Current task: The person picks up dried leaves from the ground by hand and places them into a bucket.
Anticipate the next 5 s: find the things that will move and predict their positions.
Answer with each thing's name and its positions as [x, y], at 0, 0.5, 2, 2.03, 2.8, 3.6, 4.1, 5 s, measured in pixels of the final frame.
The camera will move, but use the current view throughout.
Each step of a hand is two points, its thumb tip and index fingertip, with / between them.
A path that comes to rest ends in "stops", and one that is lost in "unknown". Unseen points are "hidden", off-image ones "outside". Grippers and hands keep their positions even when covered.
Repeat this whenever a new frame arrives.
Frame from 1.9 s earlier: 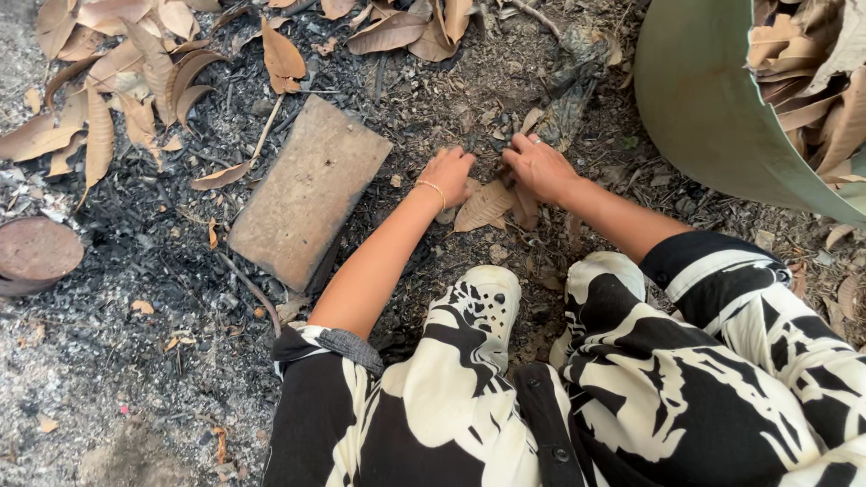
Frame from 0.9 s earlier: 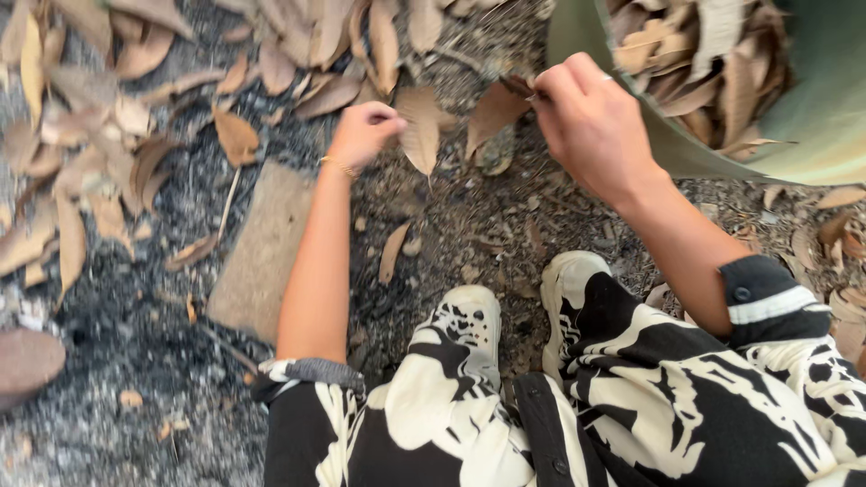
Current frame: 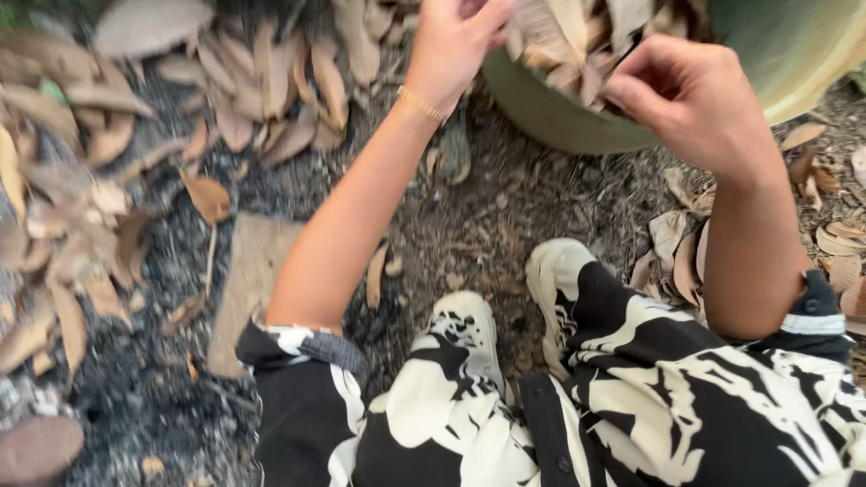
small narrow tan leaf: [376, 275] [376, 275] [471, 250] [471, 251] hidden hidden hidden hidden
curled pinkish-brown leaf: [290, 139] [290, 139] [290, 139] [290, 139] [290, 139] [290, 139] [296, 130] outside
bunch of orange-tan leaves: [329, 84] [329, 84] [329, 84] [329, 84] [329, 84] [329, 84] [243, 68] outside
left hand: outside/[505, 10] [398, 210]/[391, 203] [461, 250]/[459, 250] [461, 250]/[459, 251] outside [307, 178]/[306, 167] [305, 159]/[306, 155] outside
right hand: [615, 88]/[621, 91] [490, 222]/[489, 217] unknown

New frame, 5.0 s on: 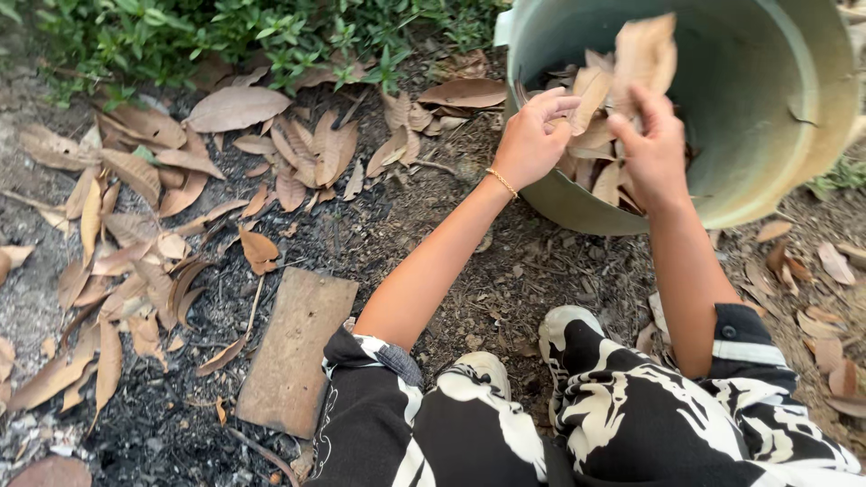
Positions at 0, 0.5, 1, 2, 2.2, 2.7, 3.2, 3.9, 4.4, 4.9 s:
long pinkish dried leaf: [295, 149] [295, 149] [295, 149] [286, 172] [281, 166] [284, 122] [547, 19] hidden hidden hidden
long ribbed brown leaf: [336, 152] [336, 152] [336, 152] [341, 170] [340, 160] [368, 129] [615, 58] hidden hidden hidden
large reddish-brown leaf with smaller leaves: [463, 93] [463, 93] [463, 93] [463, 93] [463, 93] [463, 93] [463, 93] [463, 93] [463, 93] [438, 107]
left hand: [560, 118]/[572, 97] [447, 150]/[459, 132] [310, 186]/[309, 183] [307, 187]/[309, 188] [298, 189]/[300, 191] [294, 152]/[292, 154] [537, 33]/[523, 38] [380, 129]/[386, 131] [420, 161]/[431, 143] [413, 154]/[411, 152]
right hand: [609, 119]/[627, 82] [510, 131]/[507, 106] [385, 150]/[382, 132] [366, 161]/[368, 144] [381, 162]/[381, 160] [429, 110]/[429, 98] [678, 104]/[675, 82] [451, 129]/[444, 114] [461, 142]/[449, 121] [439, 145]/[430, 128]

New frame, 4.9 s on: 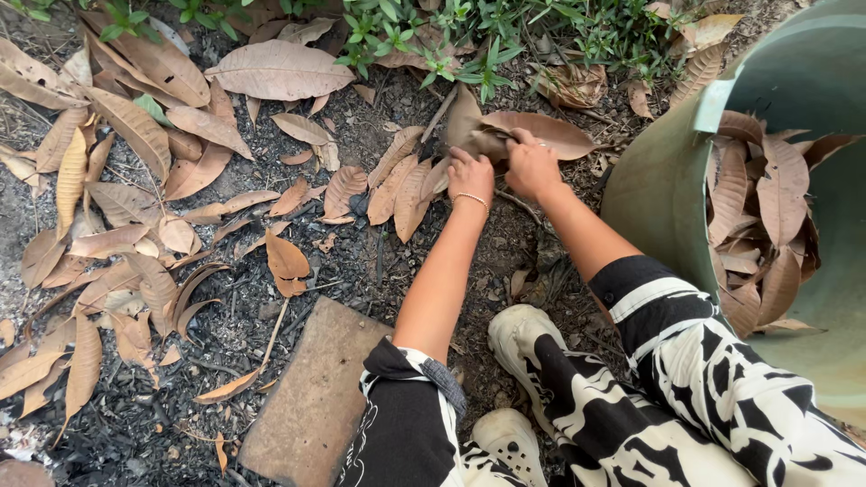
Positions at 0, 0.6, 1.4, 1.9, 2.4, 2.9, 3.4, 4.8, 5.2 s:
oval pinkish-tan leaf: [413, 198] [453, 129] [749, 216] hidden hidden hidden hidden hidden hidden
large reddish-brown leaf with smaller leaves: [537, 135] [547, 135] outside hidden hidden hidden hidden hidden hidden
bunch of narrow tan leaves: [392, 170] [392, 170] [392, 170] [392, 170] [392, 170] [399, 180] [410, 191] hidden hidden
pair of dull brown leaves: hidden hidden [467, 126] [467, 126] [467, 126] [465, 128] [484, 140] hidden hidden
dirty old sandal: hidden hidden hidden hidden hidden hidden hidden [568, 243] [542, 260]
left hand: [478, 165]/[474, 160] [436, 137]/[439, 134] [758, 158]/[770, 137] [438, 126]/[439, 123] [396, 185]/[391, 148] [412, 159]/[409, 130] [407, 160]/[397, 157] [449, 135]/[438, 137] [275, 215]/[275, 217]
right hand: [517, 171]/[511, 146] [543, 173]/[524, 133] [812, 231]/[825, 185] [537, 181]/[538, 145] [476, 145]/[494, 104] [466, 149]/[478, 130] [481, 138]/[479, 139] [570, 293]/[569, 286] [547, 251]/[551, 237]

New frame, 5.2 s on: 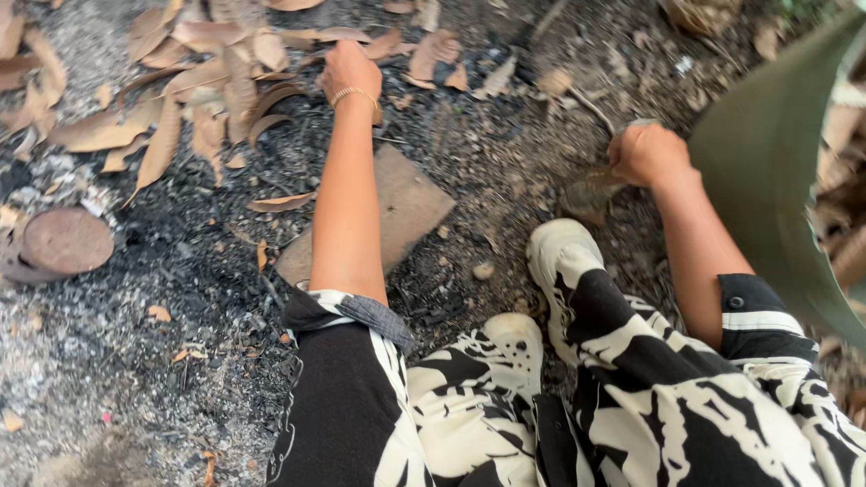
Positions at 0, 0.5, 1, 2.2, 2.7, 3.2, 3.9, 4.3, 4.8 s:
pointed orange leaf: [364, 102] [364, 98] [338, 67] outside [829, 10] hidden hidden hidden hidden
dirty old sandal: [602, 183] [552, 129] stops
left hand: [367, 55]/[365, 59] [361, 103]/[340, 95] [333, 78]/[336, 78] [308, 26]/[305, 28] [805, 3]/outside outside/[607, 12] [248, 99]/[238, 94] [265, 64]/[195, 20] [269, 81]/[228, 42]
right hand: [612, 170]/[620, 157] [449, 69]/[451, 53] outside outside outside [790, 60]/outside outside outside outside

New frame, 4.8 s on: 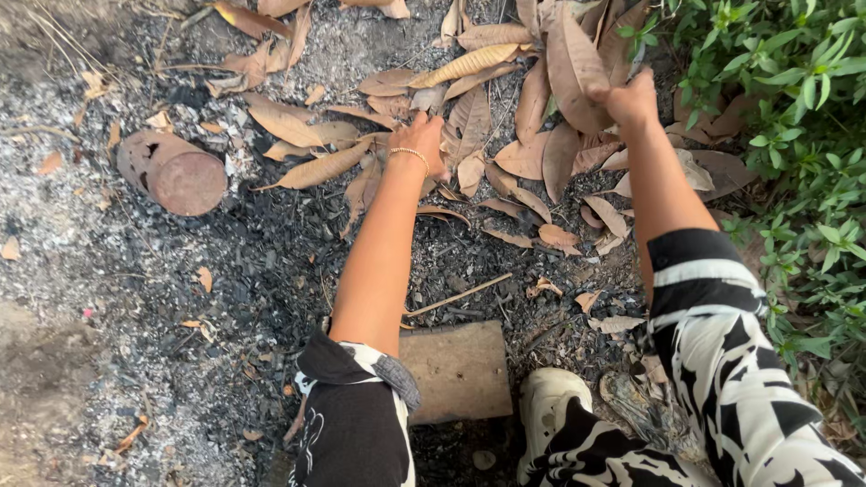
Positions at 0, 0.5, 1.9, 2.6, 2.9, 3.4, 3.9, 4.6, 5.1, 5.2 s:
bunch of pinkish-tan leaves: [440, 135] [429, 139] [529, 213] outside outside hidden hidden hidden hidden hidden
bunch of large ribbed brown leaves: [579, 74] [560, 77] [628, 242] outside outside hidden hidden hidden hidden hidden
bunch of long tan leaves: [322, 162] [322, 162] [322, 162] [322, 162] [322, 162] [322, 162] [322, 162] [322, 162] [327, 143] [327, 140]
left hand: [442, 179]/[436, 126] [421, 168]/[416, 152] [541, 196]/[528, 186] outside outside [642, 287]/[642, 288] [360, 215]/[363, 209] [365, 162]/[365, 146] [365, 150]/[366, 146] [366, 141]/[368, 141]
right hand: [588, 86]/[638, 65] [551, 84]/[605, 55] [611, 225]/[619, 197] outside outside [764, 413]/[789, 366] [475, 230]/[459, 182] [444, 195]/[434, 173] [503, 117]/[546, 40] [494, 120]/[550, 42]

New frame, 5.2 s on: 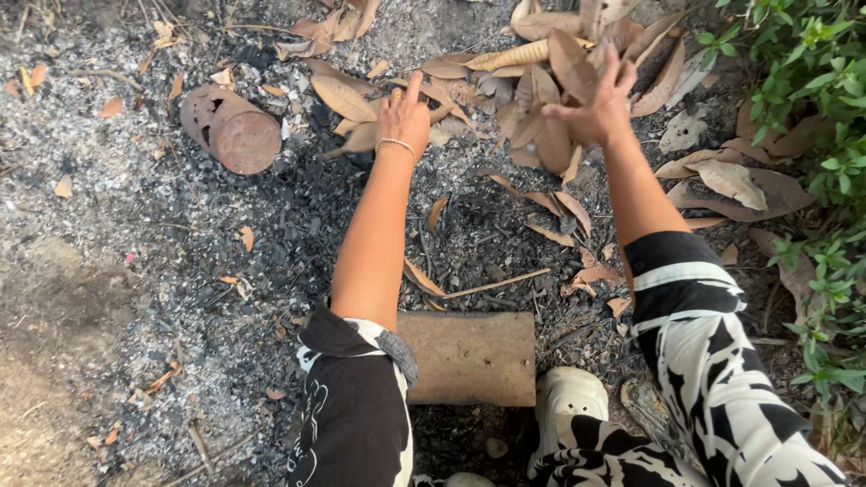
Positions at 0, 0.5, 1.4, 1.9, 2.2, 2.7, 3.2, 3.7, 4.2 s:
bunch of long tan leaves: [382, 111] [399, 109] [454, 121] [655, 276] outside outside hidden hidden hidden
bunch of brown and yellow leaves: [562, 84] [558, 79] [597, 124] [754, 258] [800, 446] outside hidden hidden hidden
left hand: [416, 118]/[417, 118] [433, 115]/[438, 110] [492, 149]/[495, 142] [643, 289]/[670, 266] outside outside outside [543, 235]/[547, 226] [607, 170]/[593, 122]
right hand: [546, 111]/[613, 40] [528, 114]/[580, 25] [584, 120]/[603, 80] [815, 262]/[838, 239] unknown

